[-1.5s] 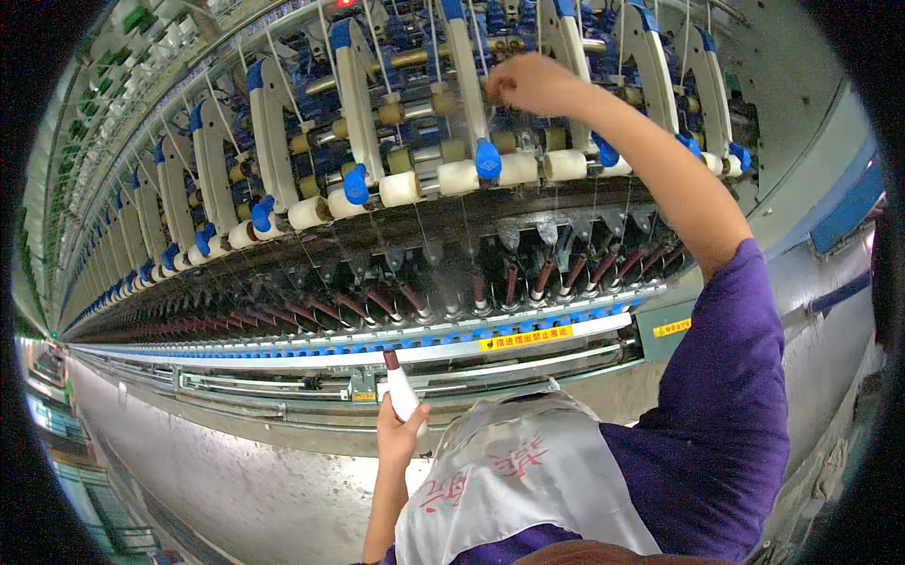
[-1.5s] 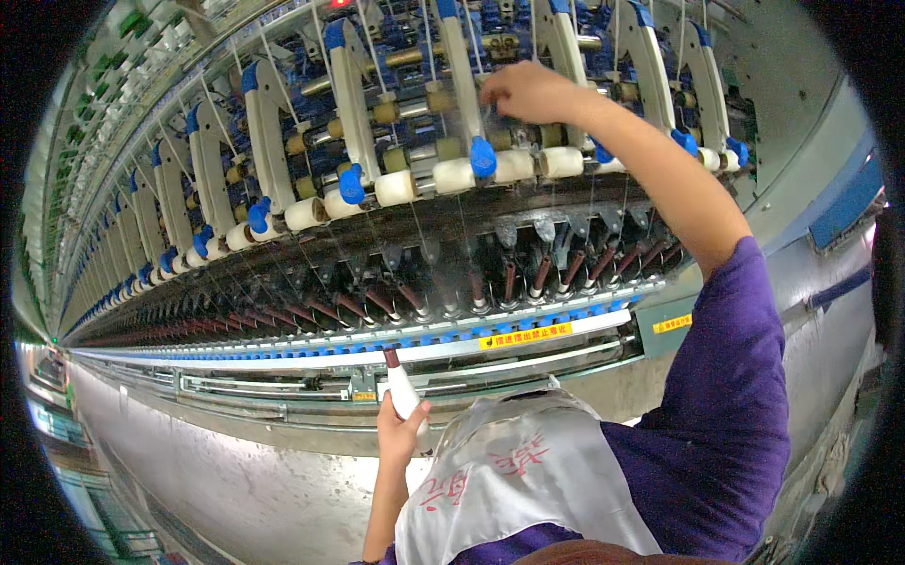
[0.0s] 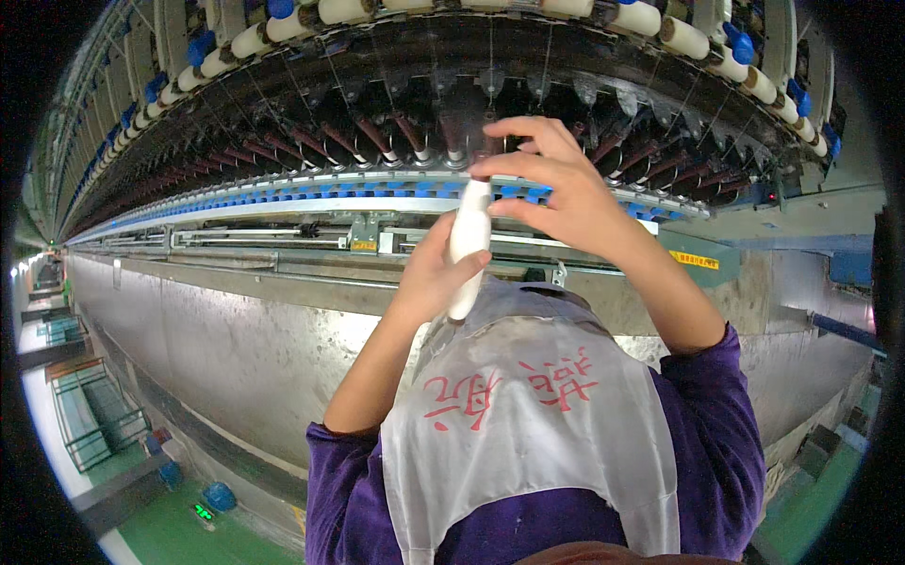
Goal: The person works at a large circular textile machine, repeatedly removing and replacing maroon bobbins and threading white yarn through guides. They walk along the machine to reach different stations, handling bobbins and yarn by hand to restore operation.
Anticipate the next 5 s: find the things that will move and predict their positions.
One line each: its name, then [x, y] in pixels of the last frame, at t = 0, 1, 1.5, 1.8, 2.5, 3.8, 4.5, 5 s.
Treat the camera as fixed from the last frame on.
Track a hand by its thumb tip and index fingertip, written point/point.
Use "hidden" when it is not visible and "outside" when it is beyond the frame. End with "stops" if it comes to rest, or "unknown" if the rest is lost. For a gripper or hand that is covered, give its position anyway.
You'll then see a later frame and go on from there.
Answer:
maroon bobbin wound with white yarn: [470, 240] [666, 366] [678, 367] [708, 339] [695, 366] [726, 322] [716, 331] [704, 350]
left hand: [486, 255]/[473, 218] [629, 324]/[633, 319] [604, 252]/[607, 248] [561, 181]/[558, 180] [540, 182]/[542, 172] [533, 224]/[526, 202] [557, 191]/[545, 166] [554, 193]/[543, 170]
right hand: [503, 201]/[492, 175] [557, 179]/[557, 179] [569, 240]/[564, 235] [617, 233]/[610, 213] [662, 200]/[648, 203] [662, 207]/[647, 212] [626, 214]/[614, 218] [609, 202]/[602, 205]

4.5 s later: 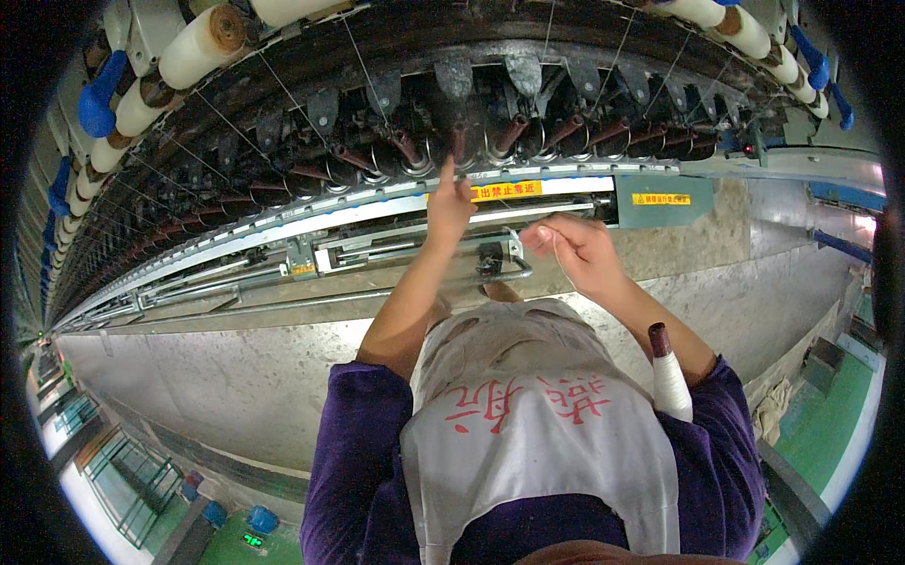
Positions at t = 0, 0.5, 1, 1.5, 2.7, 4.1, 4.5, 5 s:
maroon bobbin wound with white yarn: [670, 377] [659, 386] [621, 353] outside [538, 423] [259, 431] [187, 411] [140, 403]
left hand: [470, 184]/[451, 156] [467, 188]/[450, 162] [473, 256]/[477, 243] [453, 554]/[490, 547] [443, 409]/[444, 403] [197, 452]/[197, 451] [176, 451]/[176, 448] [163, 455]/[164, 454]
right hand: [542, 231]/[528, 235] [518, 216]/[517, 209] [494, 190]/[499, 189] unknown

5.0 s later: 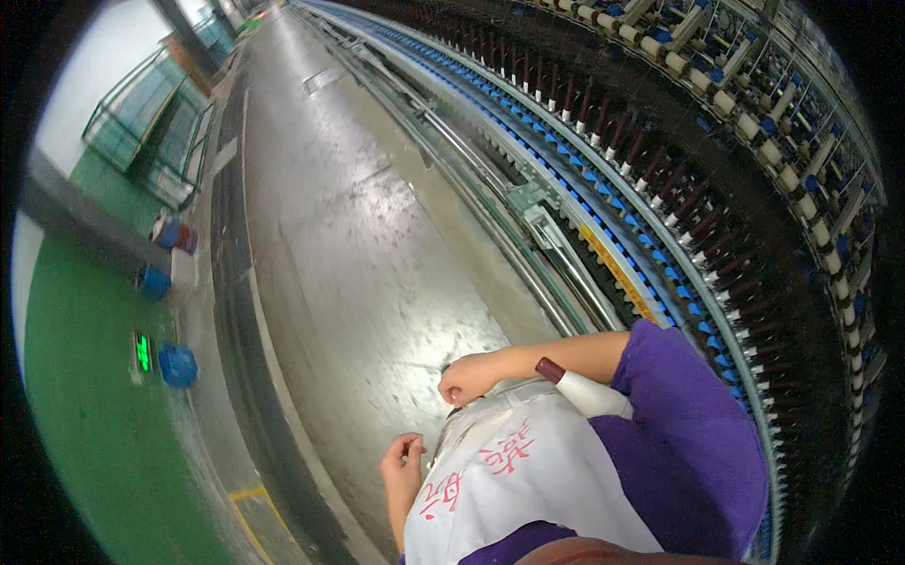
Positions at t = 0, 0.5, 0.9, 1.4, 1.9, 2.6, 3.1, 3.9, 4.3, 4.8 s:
maroon bobbin wound with white yarn: [584, 391] [482, 248] [448, 159] [425, 120] [436, 39] [433, 35] [408, 52] [419, 49] [442, 29] [432, 49]
left hand: [419, 441]/[421, 440] [339, 199]/[340, 200] [344, 137]/[346, 140] [399, 64]/[406, 64] [441, 31]/[446, 38] [426, 27]/[420, 30] [403, 45]/[397, 49] [417, 43]/[413, 46] [443, 25]/[444, 31] [444, 25]/[444, 31]
right hand: [460, 403]/[458, 401] [387, 218]/[388, 219] [383, 126]/[385, 128] [413, 74]/[415, 76] [445, 45]/[447, 45] outside outside outside outside [492, 23]/[501, 22]

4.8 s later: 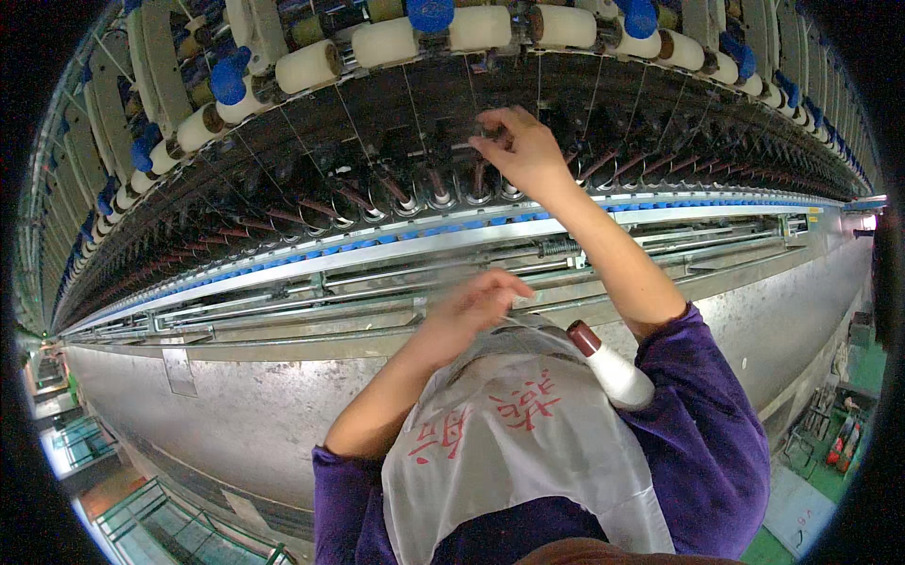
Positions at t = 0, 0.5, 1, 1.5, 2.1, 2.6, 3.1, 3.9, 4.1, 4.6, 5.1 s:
maroon bobbin wound with white yarn: [612, 369] [608, 358] [612, 363] [601, 365] [609, 366] [635, 368] [674, 370] [681, 347] [677, 352] [681, 353] [671, 331]
left hand: [514, 298]/[529, 306] [448, 311]/[462, 314] [434, 311]/[447, 311] [367, 334]/[379, 334] [389, 375]/[390, 370] [431, 284]/[430, 282] [466, 223]/[460, 207] [457, 232]/[459, 226] [463, 224]/[464, 216] [465, 216]/[464, 216] [491, 183]/[489, 180]
right hand: [477, 138]/[485, 118] [495, 125]/[483, 128] [485, 149]/[493, 123] [484, 146]/[489, 136] [485, 144]/[499, 151] [496, 286]/[485, 257] [625, 183]/[612, 189] [616, 187]/[601, 191] [616, 189]/[604, 194] [617, 192]/[605, 199] [532, 201]/[519, 207]

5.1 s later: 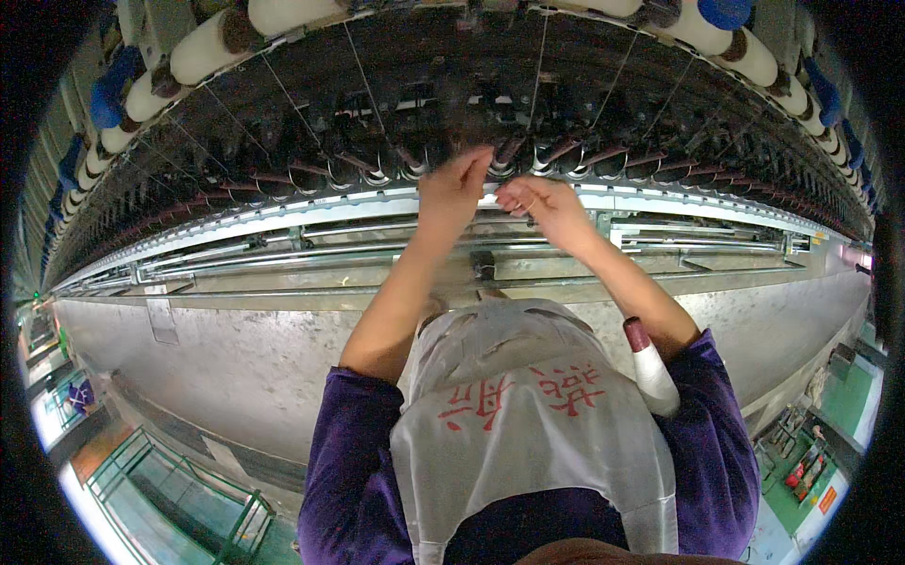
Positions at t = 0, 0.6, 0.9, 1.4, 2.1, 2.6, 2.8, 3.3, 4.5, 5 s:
maroon bobbin wound with white yarn: [652, 371] [683, 377] [687, 387] [627, 392] [638, 394] [651, 393] [650, 391] [648, 392] [630, 393] [641, 397]
left hand: [473, 161]/[472, 156] [467, 224]/[449, 195] [470, 195]/[449, 167] [456, 187]/[441, 163] [473, 196]/[452, 160] [471, 187]/[449, 157] [470, 190]/[451, 163] [468, 196]/[446, 164] [474, 196]/[455, 162] [471, 198]/[455, 163]
right hand: [518, 190]/[503, 194] [598, 224]/[575, 233] [608, 249]/[583, 257] [494, 258]/[496, 248] [474, 234]/[472, 241] [502, 276]/[500, 282] [500, 274]/[499, 278] [495, 265]/[494, 270] [452, 233]/[459, 232] [466, 241]/[468, 234]

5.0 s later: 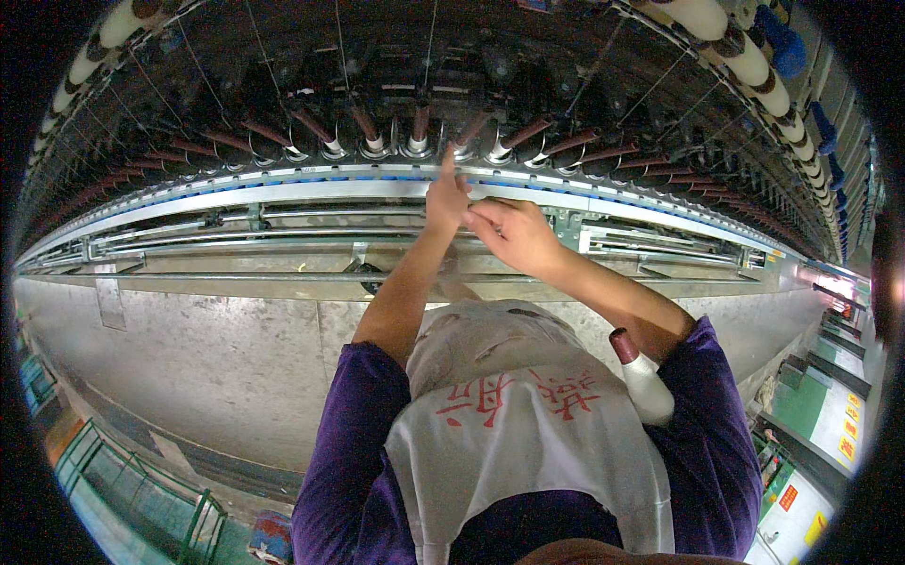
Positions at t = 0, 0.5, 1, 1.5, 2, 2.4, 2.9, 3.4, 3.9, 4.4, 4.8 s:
maroon bobbin wound with white yarn: [643, 381] [680, 411] [641, 452] [655, 349] [643, 341] [642, 379] [601, 348] [323, 396] [187, 399] [107, 375] [80, 376]
left hand: [462, 184]/[449, 146] [453, 206]/[451, 193] [555, 350]/[594, 310] [535, 442]/[584, 426] [524, 387]/[563, 381] [559, 379]/[575, 362] [378, 312]/[373, 302] [241, 448]/[236, 441] [156, 455]/[154, 452] [116, 447]/[117, 445] [76, 425]/[75, 422]
right hand: [471, 222]/[473, 215] [762, 107]/[665, 97] [472, 225]/[462, 223] outside outside outside [381, 310]/[374, 300] [252, 423]/[250, 413] [183, 436]/[185, 432] [125, 425]/[128, 424] [90, 408]/[91, 404]

